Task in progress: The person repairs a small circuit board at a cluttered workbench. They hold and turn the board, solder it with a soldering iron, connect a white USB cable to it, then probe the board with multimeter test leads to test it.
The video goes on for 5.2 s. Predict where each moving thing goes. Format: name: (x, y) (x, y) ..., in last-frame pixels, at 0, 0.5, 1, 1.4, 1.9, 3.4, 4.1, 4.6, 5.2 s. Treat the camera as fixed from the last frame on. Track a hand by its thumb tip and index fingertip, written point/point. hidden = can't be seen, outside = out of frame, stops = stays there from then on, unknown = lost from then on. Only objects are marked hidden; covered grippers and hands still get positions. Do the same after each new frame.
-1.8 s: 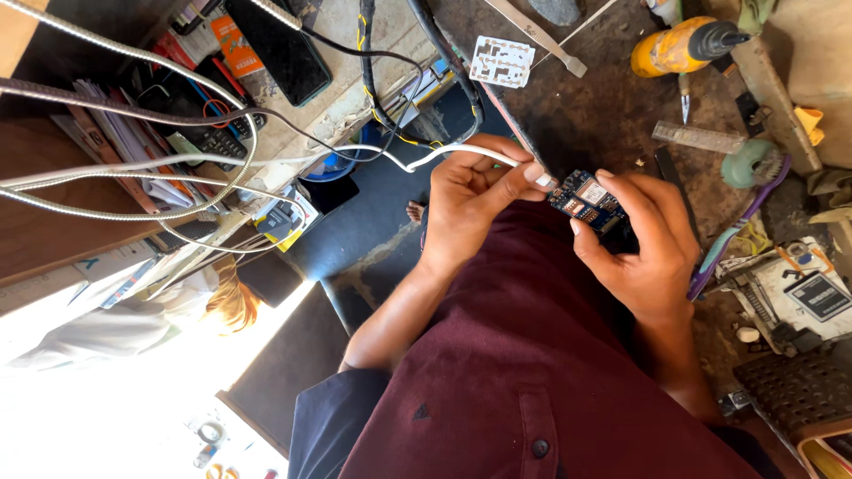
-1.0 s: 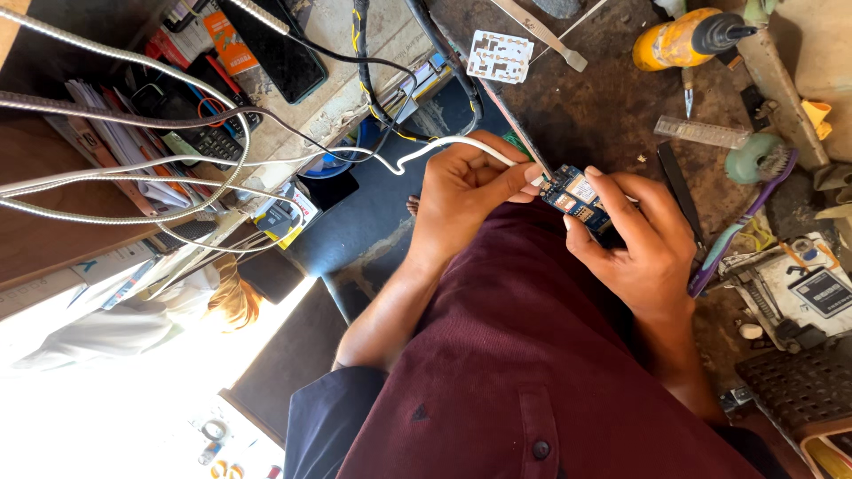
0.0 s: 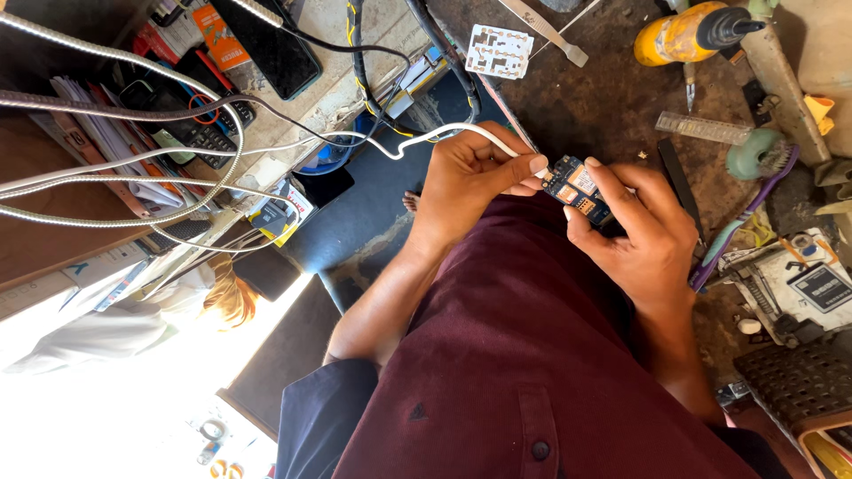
small blue circuit board: (580, 189) (585, 163) (582, 160) (585, 162) (591, 160) (601, 167) stops
black tweezers: (676, 178) (676, 178) (676, 178) (676, 178) (676, 178) (656, 133) (650, 137) (652, 136) (728, 151)
left hand: (532, 159)/(531, 152) (516, 120)/(515, 134) (480, 156)/(483, 164) (475, 169)/(478, 180) (476, 196)/(478, 201) (576, 213)/(585, 183) (580, 215)/(584, 185) (580, 214)/(585, 182) (573, 216)/(578, 180)
right hand: (571, 202)/(594, 159) (572, 181)/(599, 142) (569, 182)/(599, 143) (578, 187)/(607, 155) (538, 227)/(534, 222) (639, 161)/(670, 143) (634, 171)/(662, 150) (658, 168)/(687, 148) (755, 233)/(774, 193)

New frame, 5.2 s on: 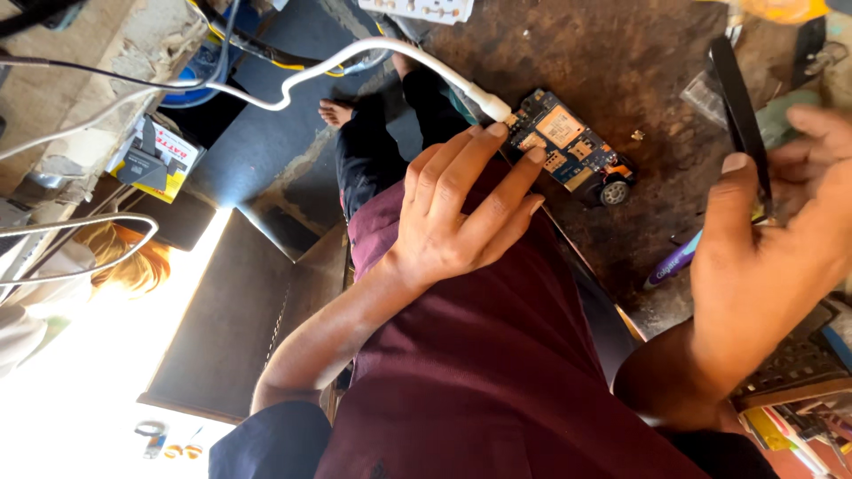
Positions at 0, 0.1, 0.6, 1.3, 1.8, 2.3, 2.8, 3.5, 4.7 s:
black tweezers: (743, 122) (729, 119) (686, 130) (686, 130) hidden hidden hidden hidden hidden
green-handled craft knife: hidden hidden hidden outside (709, 135) (680, 120) (670, 125) (671, 120) hidden
right hand: (732, 197)/(769, 155) (723, 196)/(753, 161) (727, 69)/(768, 15) (797, 168)/(833, 147) (637, 137)/(653, 106) (624, 131)/(646, 92) (619, 135)/(641, 105) (628, 130)/(645, 105) unknown

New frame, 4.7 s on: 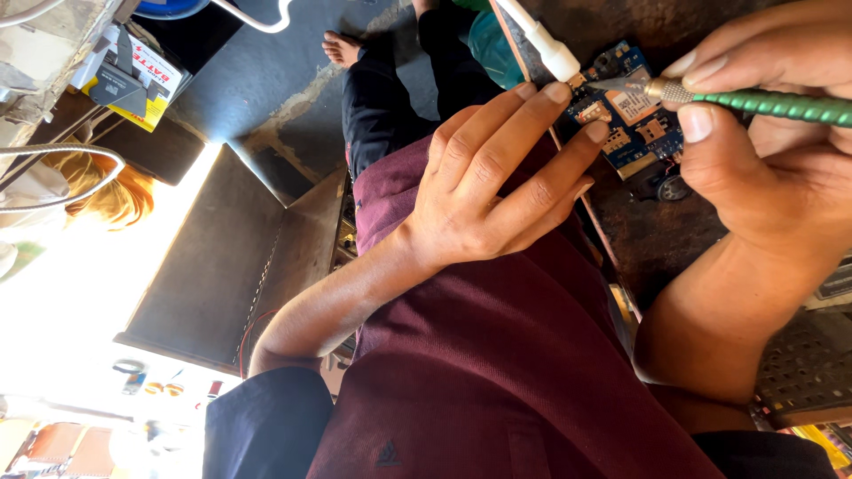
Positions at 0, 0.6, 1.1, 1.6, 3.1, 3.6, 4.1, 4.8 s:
left hand: (573, 161)/(597, 132) (571, 160)/(595, 133) (571, 161)/(595, 131) (570, 160)/(594, 133) (571, 161)/(595, 131) (568, 160)/(595, 130) (553, 158)/(597, 125) (558, 155)/(595, 127)

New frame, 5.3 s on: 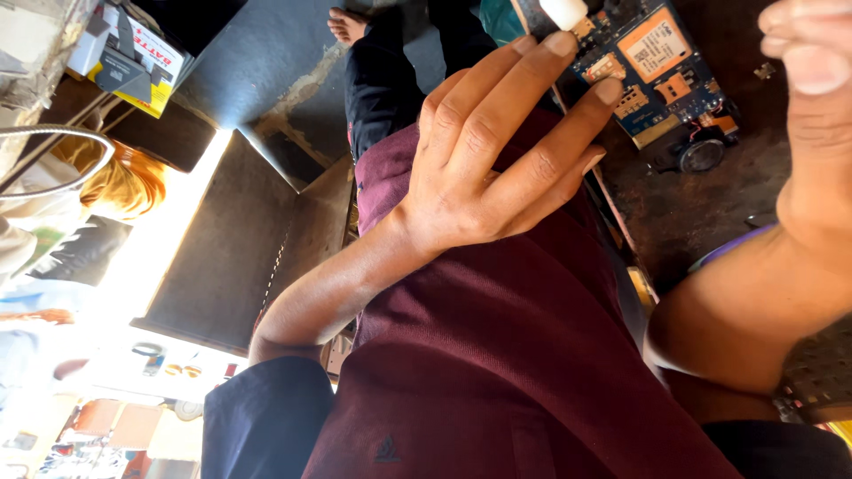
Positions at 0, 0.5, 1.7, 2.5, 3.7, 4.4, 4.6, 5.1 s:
small blue circuit board: (658, 72) (658, 75) (641, 84) stops
blue digital multimeter: hidden hidden hidden (275, 441) (282, 440) (127, 355) (122, 320) (225, 258)
red test probe with lead: hidden hidden hidden (220, 443) (182, 458) (222, 215) (336, 244) (562, 369)
black test probe with lead: hidden hidden hidden (229, 455) (205, 456) (252, 225) (309, 226) (479, 377)
left hand: (567, 130)/(608, 91) (563, 140)/(600, 93) (496, 173)/(486, 146) (167, 335)/(153, 345) (267, 431)/(283, 438) (136, 366)/(83, 334) (121, 336)/(58, 283) (247, 277)/(166, 187)
right hand: (810, 97)/(784, 65) (806, 133)/(778, 123) (735, 142)/(752, 129) unknown

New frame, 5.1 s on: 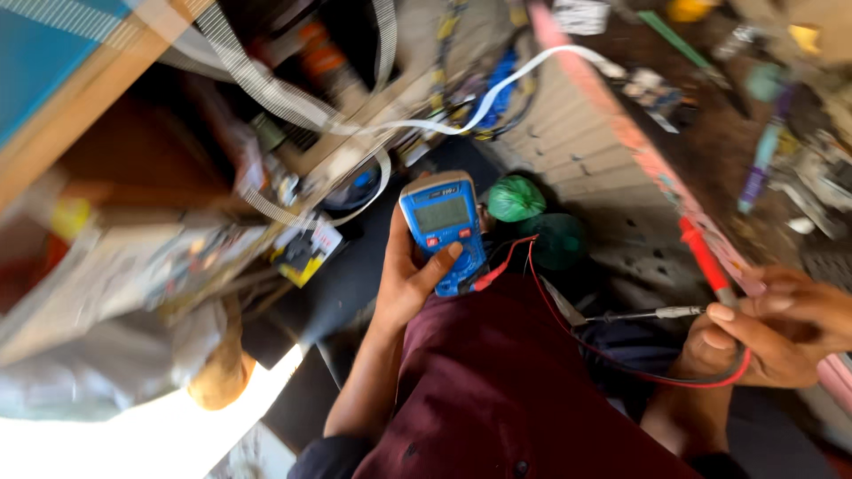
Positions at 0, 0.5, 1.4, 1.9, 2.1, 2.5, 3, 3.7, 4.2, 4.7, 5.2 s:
blue digital multimeter: (446, 234) (686, 196) (741, 158) (728, 166) stops
red test probe with lead: (706, 261) (796, 324) (850, 183) (825, 91) (752, 73) (704, 77) (705, 84) (702, 96) stops
black test probe with lead: (646, 314) (832, 343) (791, 173) (579, 149) (575, 158) (590, 165) (612, 161) (621, 161) stops
left hand: (458, 246)/(430, 186) (685, 201)/(665, 136) (735, 188)/(727, 102) (612, 144)/(602, 119) (610, 151)/(589, 115) (611, 149)/(609, 124) (628, 141)/(626, 122) (635, 136)/(631, 121) stops
right hand: (714, 322)/(730, 303) outside outside/(851, 151) outside/(791, 85) (825, 26)/(722, 67) (676, 94)/(676, 75) (678, 94)/(680, 79) (676, 107)/(675, 92) stops

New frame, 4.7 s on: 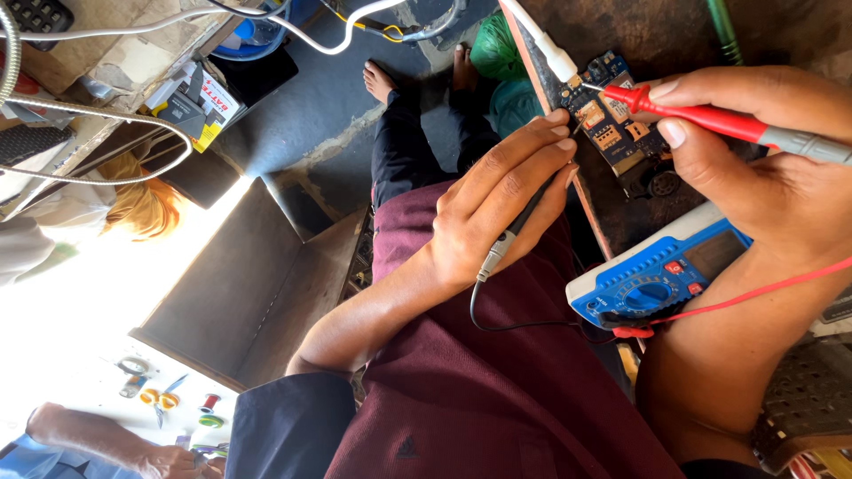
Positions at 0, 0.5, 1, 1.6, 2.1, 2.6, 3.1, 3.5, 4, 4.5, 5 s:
red test probe with lead: (716, 120) (717, 120) (718, 118) (722, 120) (703, 118) (787, 113) (726, 119) stops
black test probe with lead: (522, 217) (522, 218) (521, 220) (517, 223) (503, 210) (488, 182) (496, 185) stops
left hand: (573, 157)/(568, 144) (572, 158)/(567, 144) (574, 159)/(569, 146) (571, 156)/(565, 146) (557, 153)/(555, 149) (544, 132)/(535, 110) (549, 128)/(553, 127) (553, 126)/(554, 125) stops
right hand: (671, 121)/(678, 101) (672, 123)/(679, 103) (684, 133)/(689, 106) (662, 118)/(673, 90) (672, 120)/(674, 89) (736, 117)/(749, 88) (675, 124)/(686, 92) (670, 126)/(681, 93) (688, 134)/(682, 98) (677, 138)/(677, 102) (677, 141)/(676, 105)

